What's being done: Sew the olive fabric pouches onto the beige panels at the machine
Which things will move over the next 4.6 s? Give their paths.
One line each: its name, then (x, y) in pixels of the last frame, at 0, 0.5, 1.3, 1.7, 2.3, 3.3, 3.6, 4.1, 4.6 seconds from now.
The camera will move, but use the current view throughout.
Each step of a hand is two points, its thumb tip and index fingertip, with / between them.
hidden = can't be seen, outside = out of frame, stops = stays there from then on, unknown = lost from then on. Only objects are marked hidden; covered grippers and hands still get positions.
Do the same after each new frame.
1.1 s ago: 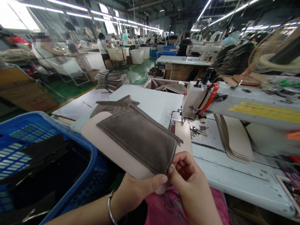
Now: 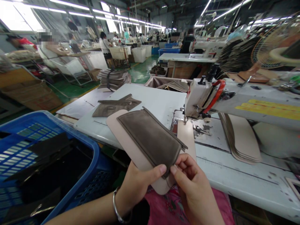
olive pouch sewn on beige panel: (146, 141) (147, 141) (151, 143) (154, 141) (151, 144) (156, 138) (158, 132) (152, 160) (151, 165)
left hand: (164, 167)/(158, 147) (163, 166)/(159, 150) (163, 165)/(160, 149) (160, 163)/(160, 144) (150, 161)/(163, 147) (151, 166)/(161, 147) (142, 140)/(144, 139) (134, 136)/(141, 147) (144, 158)/(147, 152)
right hand: (171, 166)/(176, 166) (171, 168)/(175, 167) (173, 169)/(176, 167) (172, 170)/(175, 170) (170, 171)/(160, 171) (167, 173)/(159, 167) (162, 173)/(152, 168) (170, 149)/(175, 128) (168, 152)/(171, 129)

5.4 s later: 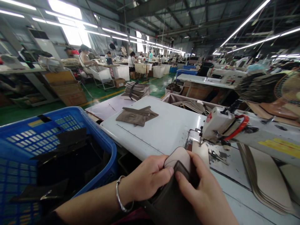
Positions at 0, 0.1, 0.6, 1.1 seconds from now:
olive pouch sewn on beige panel: (172, 194) (173, 194) (172, 197) (172, 200)
right hand: (179, 171)/(182, 153) (181, 170)/(184, 153) (177, 175)/(180, 157) (176, 181)/(179, 159)

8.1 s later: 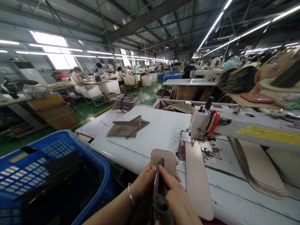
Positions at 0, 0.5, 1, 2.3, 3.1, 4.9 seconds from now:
olive pouch sewn on beige panel: (162, 184) (164, 181) (168, 187) (142, 135) (138, 131) (138, 131)
olive fabric pouch: (124, 129) (124, 129) (124, 129) (124, 129) (124, 129) (126, 95)
left hand: (156, 167)/(175, 165) (159, 151)/(168, 153) (173, 146)/(181, 162) (148, 123)/(145, 117) (192, 157)/(196, 149) (124, 113)/(123, 108)

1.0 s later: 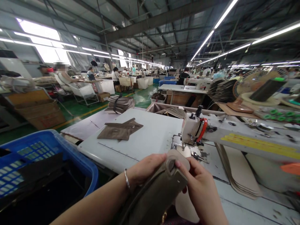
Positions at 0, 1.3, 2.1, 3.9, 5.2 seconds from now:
olive pouch sewn on beige panel: (158, 191) (136, 137) (131, 134) stops
olive fabric pouch: (116, 132) (116, 132) (116, 132) (122, 97) (165, 176)
beige rounded panel: (185, 201) (185, 177) (183, 178) hidden (189, 178)
left hand: (165, 150)/(172, 165) (142, 126)/(139, 120) (182, 161)/(186, 154) (118, 115)/(118, 110) (182, 148)/(181, 149)
right hand: (179, 162)/(179, 170) (191, 217)/(182, 184) (179, 212)/(176, 184) unknown

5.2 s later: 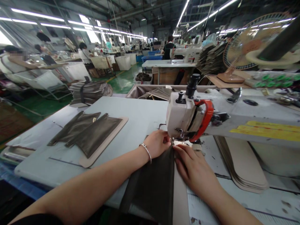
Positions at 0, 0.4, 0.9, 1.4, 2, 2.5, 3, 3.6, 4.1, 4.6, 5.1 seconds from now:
olive fabric pouch: (152, 181) (154, 182) (156, 172) (157, 173) (154, 184) (155, 185) (157, 166) (159, 151) (158, 138) (159, 129) (159, 125)
beige rounded panel: (180, 187) (182, 188) (181, 193) (181, 191) (181, 195) (181, 194) (181, 186) (179, 165) (175, 152) (177, 146) (176, 145)
left hand: (170, 143)/(170, 144) (169, 142)/(169, 143) (159, 220)/(170, 197) (159, 224)/(172, 218) (169, 163)/(174, 151) (169, 161)/(175, 150) (162, 215)/(175, 208) (167, 189)/(176, 186) (168, 169)/(173, 167) (167, 152)/(172, 153) (167, 144)/(172, 145)
right hand: (178, 160)/(174, 148) (178, 160)/(174, 147) (181, 168)/(174, 156) (181, 170)/(175, 158) (183, 171)/(175, 158) (182, 171)/(175, 158) (182, 171)/(175, 159) (183, 171)/(175, 158) (182, 172)/(175, 158) (181, 170)/(175, 155) (179, 168)/(175, 151)

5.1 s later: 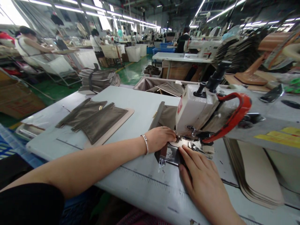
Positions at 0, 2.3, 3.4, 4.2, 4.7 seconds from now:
olive fabric pouch: (165, 120) (97, 128) outside outside outside
beige rounded panel: (181, 143) (122, 131) outside outside hidden
left hand: (171, 141)/(177, 143) (104, 103)/(106, 103) outside/(153, 200) outside outside
right hand: (182, 167)/(180, 149) (258, 206)/(245, 194) unknown

